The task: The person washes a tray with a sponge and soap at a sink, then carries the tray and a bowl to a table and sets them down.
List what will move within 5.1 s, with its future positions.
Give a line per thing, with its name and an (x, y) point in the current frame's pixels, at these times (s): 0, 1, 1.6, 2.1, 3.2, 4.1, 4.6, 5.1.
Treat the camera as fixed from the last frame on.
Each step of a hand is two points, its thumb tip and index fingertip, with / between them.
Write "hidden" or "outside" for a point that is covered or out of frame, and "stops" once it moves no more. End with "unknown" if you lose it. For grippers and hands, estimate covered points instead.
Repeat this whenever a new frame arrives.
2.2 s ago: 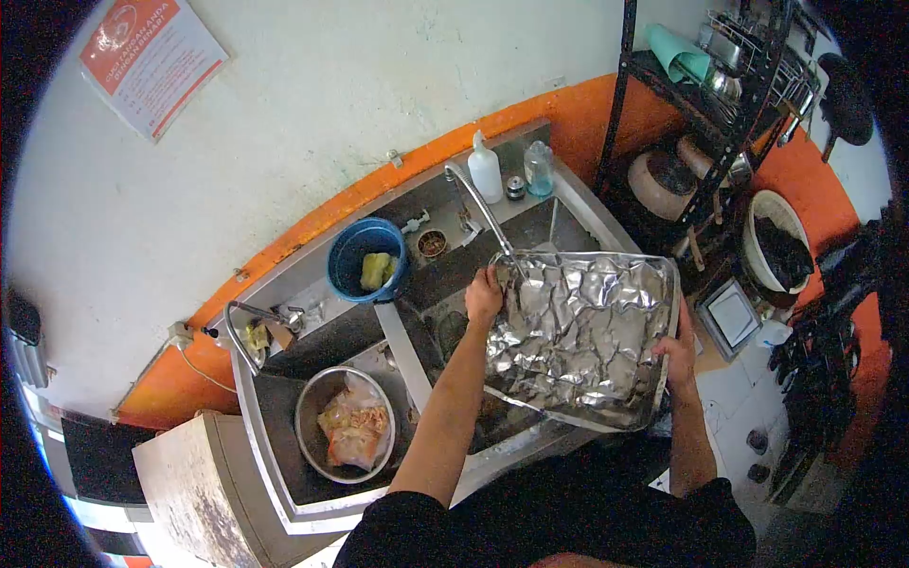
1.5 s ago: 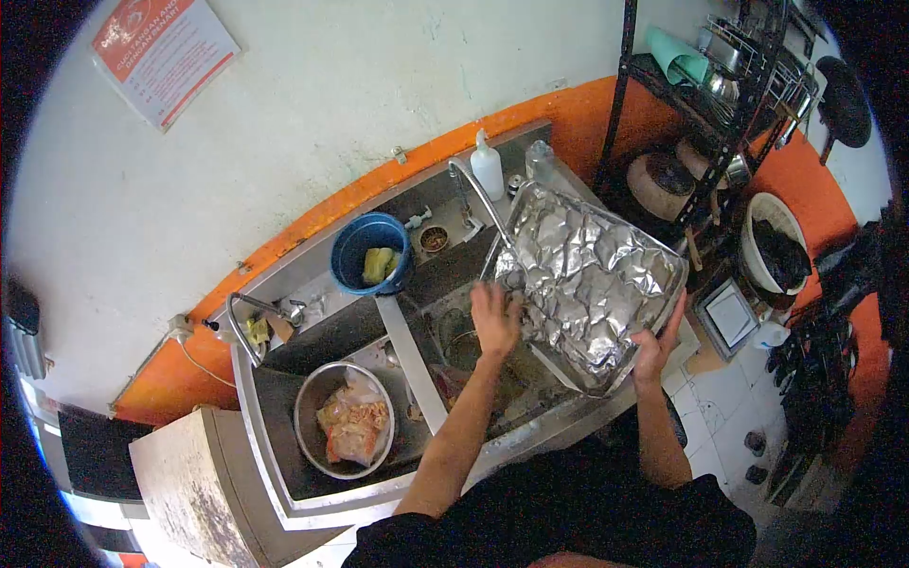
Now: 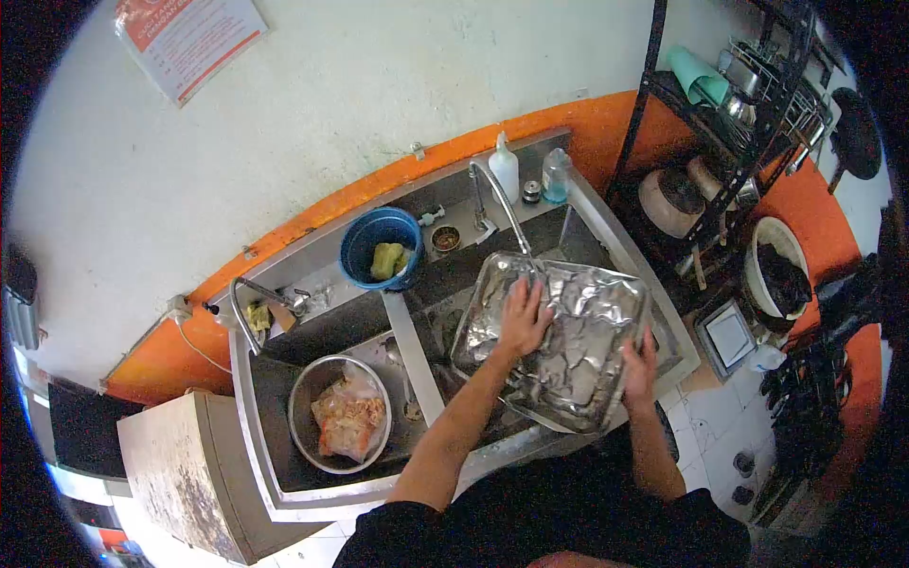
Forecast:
foil-covered tray: (551, 341) (532, 317) (492, 341) (480, 351) (542, 338) (584, 343) (590, 315) (555, 309)
left hand: (553, 311)/(543, 281) (571, 400)/(574, 385) (434, 382)/(431, 359) (453, 405)/(442, 370) (454, 362)/(454, 359) (560, 309)/(540, 288) (545, 343)/(522, 325) (606, 386)/(599, 376)
right hand: (628, 340)/(638, 314) (607, 313)/(613, 303) (566, 307)/(570, 297) (523, 327)/(523, 310) (612, 318)/(610, 306) (630, 356)/(645, 322) (633, 347)/(658, 304) (614, 312)/(619, 298)

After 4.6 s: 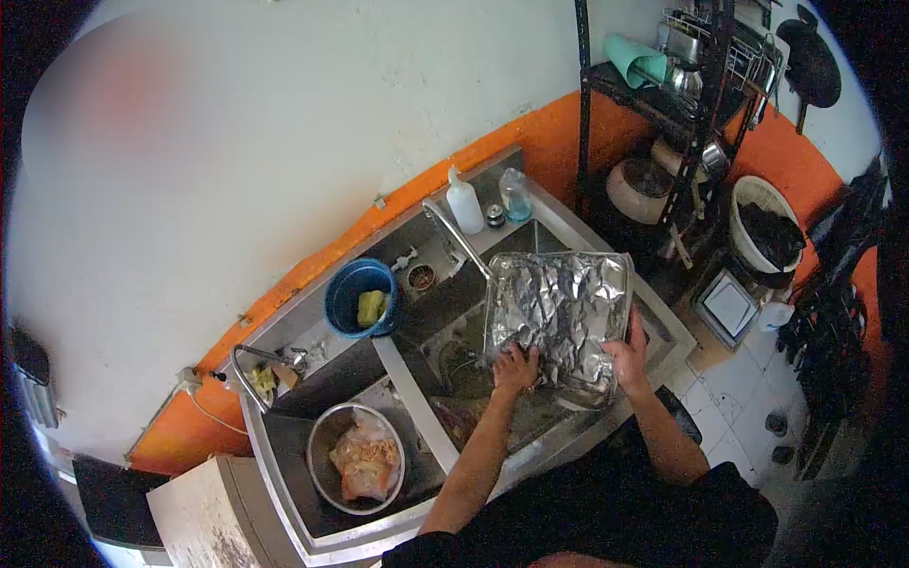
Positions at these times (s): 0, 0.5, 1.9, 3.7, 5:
foil-covered tray: (558, 324) (533, 323) (469, 360) hidden outside
left hand: (535, 357)/(510, 344) (590, 388)/(586, 379) (454, 421)/(442, 404) unknown
right hand: (607, 345)/(626, 297) (590, 314)/(594, 300) (512, 382)/(522, 351) unknown

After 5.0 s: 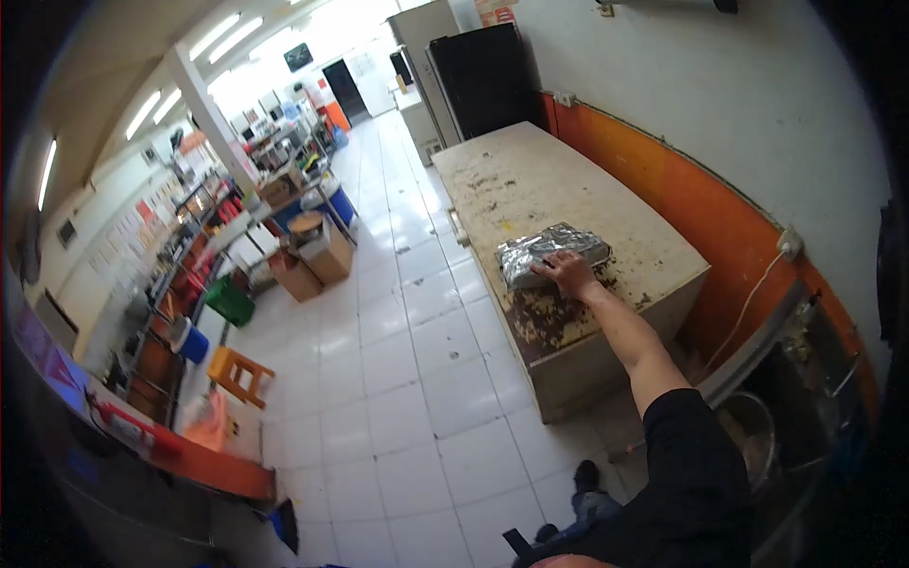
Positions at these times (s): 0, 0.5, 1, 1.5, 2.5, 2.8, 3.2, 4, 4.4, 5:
foil-covered tray: (551, 253) (564, 235) (562, 467) (729, 421) (745, 451) (750, 459) (778, 466) (596, 497) (332, 353) (246, 309)
steel bowl of bagged chicken: (748, 437) (748, 437) (748, 437) (748, 437) (728, 450) (749, 449) (775, 440) (493, 526) (294, 366) (223, 311)
left hand: (455, 537)/(460, 533) (480, 464)/(487, 454) (494, 491)/(497, 472) (704, 473)/(702, 466) (706, 444)/(681, 444) (743, 436)/(723, 436) (759, 436)/(741, 439) (391, 531)/(417, 515) (264, 388)/(280, 396) (208, 326)/(212, 329)
right hand: (560, 269)/(533, 261) (596, 242)/(587, 231) (641, 479)/(651, 455) (780, 475)/(776, 482) (777, 441)/(776, 451) (788, 446)/(785, 455) (817, 423)/(811, 431) (609, 458)/(616, 454) (341, 307)/(354, 317) (241, 278)/(257, 275)

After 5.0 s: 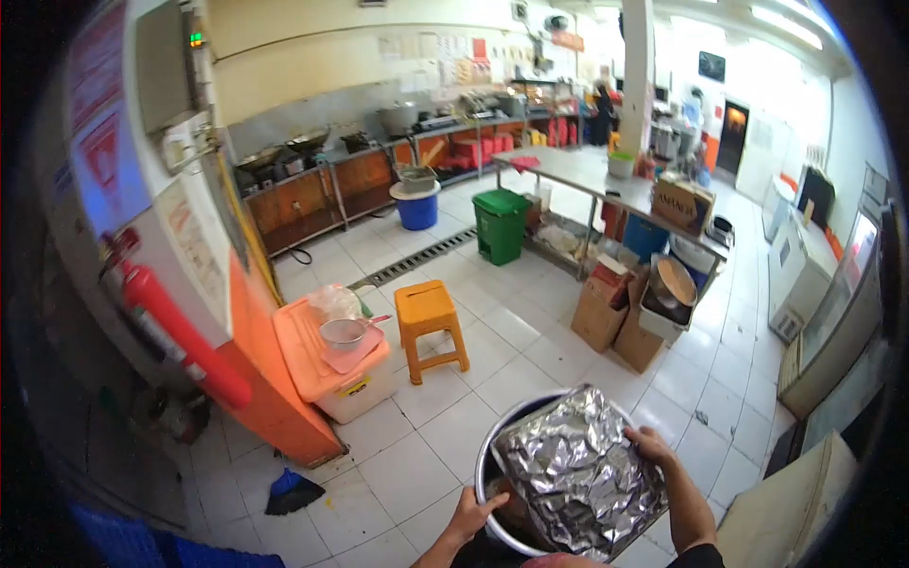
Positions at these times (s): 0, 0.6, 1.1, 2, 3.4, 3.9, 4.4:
foil-covered tray: (579, 473) (609, 285) (582, 217) (583, 167) (573, 146) (564, 119) (529, 125)
steel bowl of bagged chicken: (557, 476) (595, 275) (569, 200) (569, 152) (565, 141) stops
pink cloth: (523, 163) (523, 163) (523, 163) (523, 163) (541, 151) (536, 144) (536, 144)
left hand: (509, 494)/(507, 488) (558, 274)/(554, 284) (547, 190)/(542, 200) (552, 145)/(551, 150) (542, 154)/(543, 156) (520, 160)/(521, 164) (511, 172)/(511, 178)
right hand: (629, 430)/(643, 432) (633, 261)/(640, 276) (600, 198)/(607, 210) (599, 153)/(604, 162) (571, 152)/(571, 154) (559, 130)/(560, 129) (533, 129)/(533, 127)

